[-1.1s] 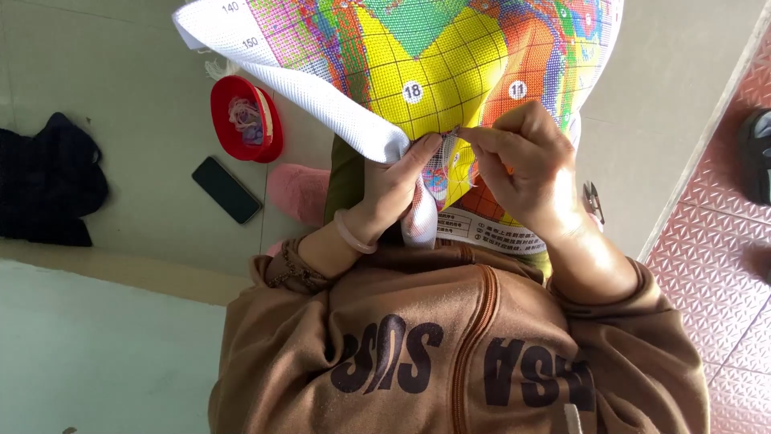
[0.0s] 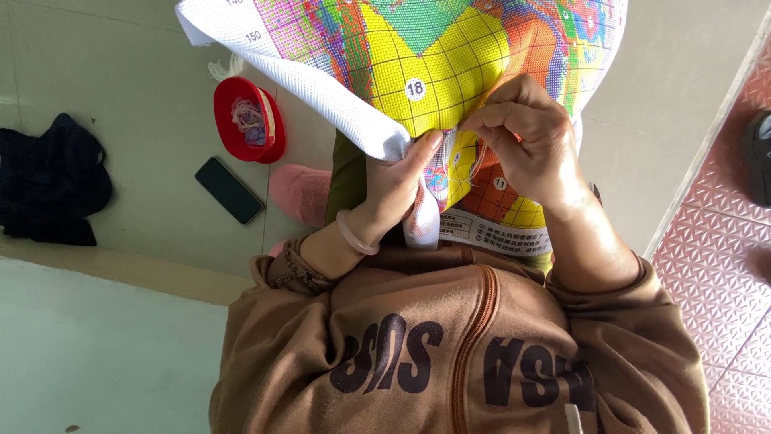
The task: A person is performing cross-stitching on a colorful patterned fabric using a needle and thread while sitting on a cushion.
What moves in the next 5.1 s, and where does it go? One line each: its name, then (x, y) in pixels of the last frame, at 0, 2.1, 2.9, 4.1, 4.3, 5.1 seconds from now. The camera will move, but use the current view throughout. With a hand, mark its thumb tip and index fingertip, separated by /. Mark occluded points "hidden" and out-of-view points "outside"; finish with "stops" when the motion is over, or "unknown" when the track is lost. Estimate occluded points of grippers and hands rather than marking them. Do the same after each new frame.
colorful cross-stitch fabric: (453, 93) (455, 94) (477, 77) (455, 87) stops
left hand: (439, 140)/(425, 147) (418, 138)/(410, 144) (435, 91)/(407, 94) (423, 143)/(416, 117) (423, 145)/(421, 120) (434, 132)/(420, 149)
right hand: (476, 119)/(465, 119) (700, 221)/(714, 216) (396, 244)/(395, 246) (489, 132)/(468, 128) (480, 129)/(476, 134) (477, 109)/(471, 112)

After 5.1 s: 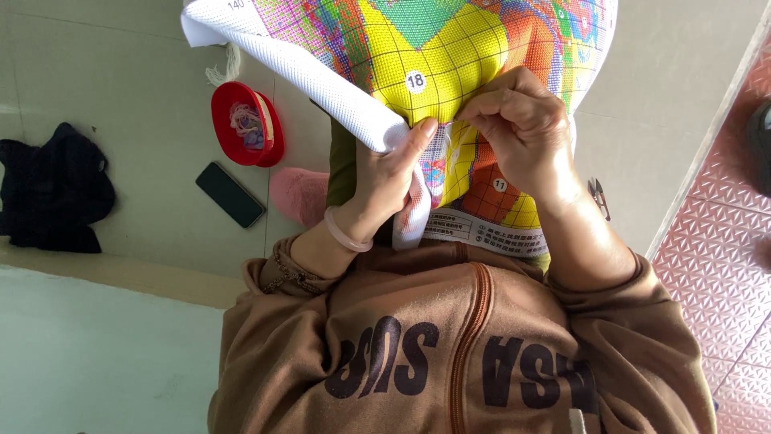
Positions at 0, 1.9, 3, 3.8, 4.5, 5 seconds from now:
left hand: (428, 133)/(415, 150) (431, 132)/(434, 115) (439, 127)/(439, 106) (443, 123)/(445, 103) stops
right hand: (471, 108)/(464, 112) (676, 77)/(656, 74) (481, 127)/(469, 127) (474, 122)/(476, 132) (483, 120)/(476, 129) (476, 126)/(470, 132)

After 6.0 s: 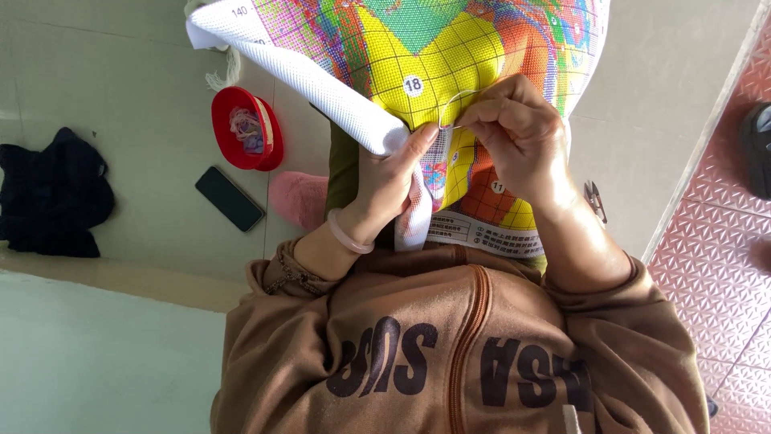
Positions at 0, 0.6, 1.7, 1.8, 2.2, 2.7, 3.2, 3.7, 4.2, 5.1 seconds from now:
needle with white thread: (448, 127) (445, 128) (512, 125) (519, 125) (447, 128) (448, 128) (449, 128) (449, 126) (448, 126) (454, 134)
left hand: (432, 134)/(400, 167) (432, 136)/(412, 166) (429, 133)/(423, 140) (432, 132)/(417, 164) (439, 122)/(439, 125) (440, 126)/(438, 101) (435, 135)/(413, 176) (436, 134)/(419, 148) (435, 133)/(418, 159) (439, 134)/(430, 106)
right hand: (469, 116)/(463, 120) (464, 117)/(458, 121) (687, 97)/(632, 117) (570, 109)/(539, 122) (478, 134)/(462, 136) (477, 126)/(465, 132) (471, 120)/(463, 120) (469, 118)/(461, 118) (465, 118)/(459, 120) (478, 128)/(475, 145)

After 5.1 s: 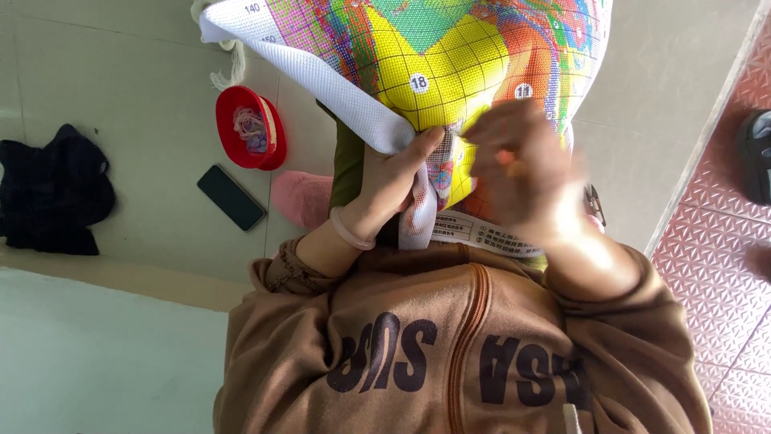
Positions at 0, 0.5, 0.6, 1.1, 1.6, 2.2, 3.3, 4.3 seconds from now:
left hand: (442, 135)/(433, 107) (437, 135)/(428, 130) (436, 134)/(421, 156) (441, 139)/(436, 143) (450, 128)/(445, 102) (439, 134)/(411, 159) (436, 133)/(435, 123) (451, 124)/(450, 107)

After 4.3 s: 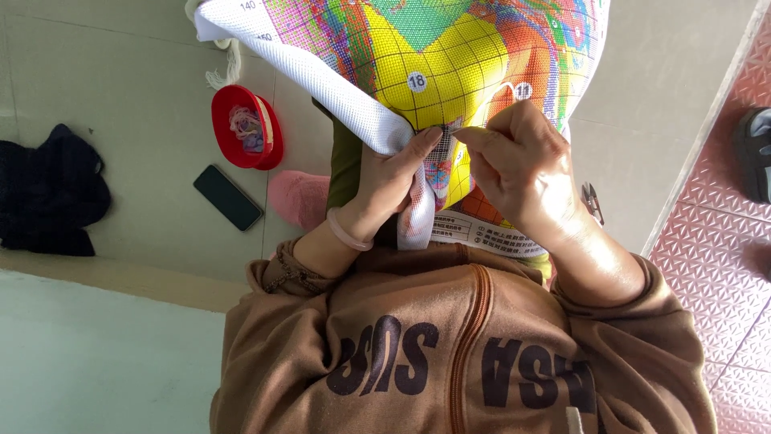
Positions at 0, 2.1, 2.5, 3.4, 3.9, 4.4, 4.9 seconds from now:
needle with white thread: (449, 133) (535, 194) (509, 175) (451, 133) (451, 133) (454, 136) (442, 135)
left hand: (449, 126)/(448, 108) (435, 136)/(432, 132) (436, 136)/(433, 106) (449, 123)/(451, 120) (451, 117)/(456, 113) (440, 138)/(420, 153) (457, 124)/(453, 114)
right hand: (483, 137)/(467, 136) (567, 170)/(583, 162) (597, 215)/(585, 220) (483, 139)/(465, 136) (477, 131)/(468, 136) (472, 127)/(466, 126) (470, 136)/(453, 135)

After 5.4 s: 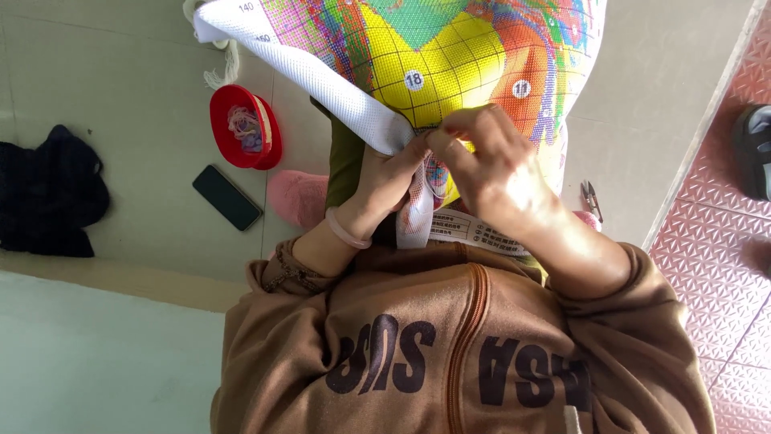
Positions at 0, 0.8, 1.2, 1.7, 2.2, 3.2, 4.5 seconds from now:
needle with white thread: (428, 137) (475, 183) (447, 136) stops
left hand: (451, 122)/(446, 108) (438, 128)/(438, 111) (442, 126)/(443, 123) (439, 129)/(440, 130) (429, 140)/(435, 137) (429, 136)/(428, 128) (437, 133)/(439, 124)
right hand: (449, 133)/(439, 138) (498, 165)/(487, 175) (479, 138)/(464, 139) (475, 138)/(464, 139) (471, 121)/(462, 128) (453, 150)/(450, 151) (472, 143)/(462, 145)

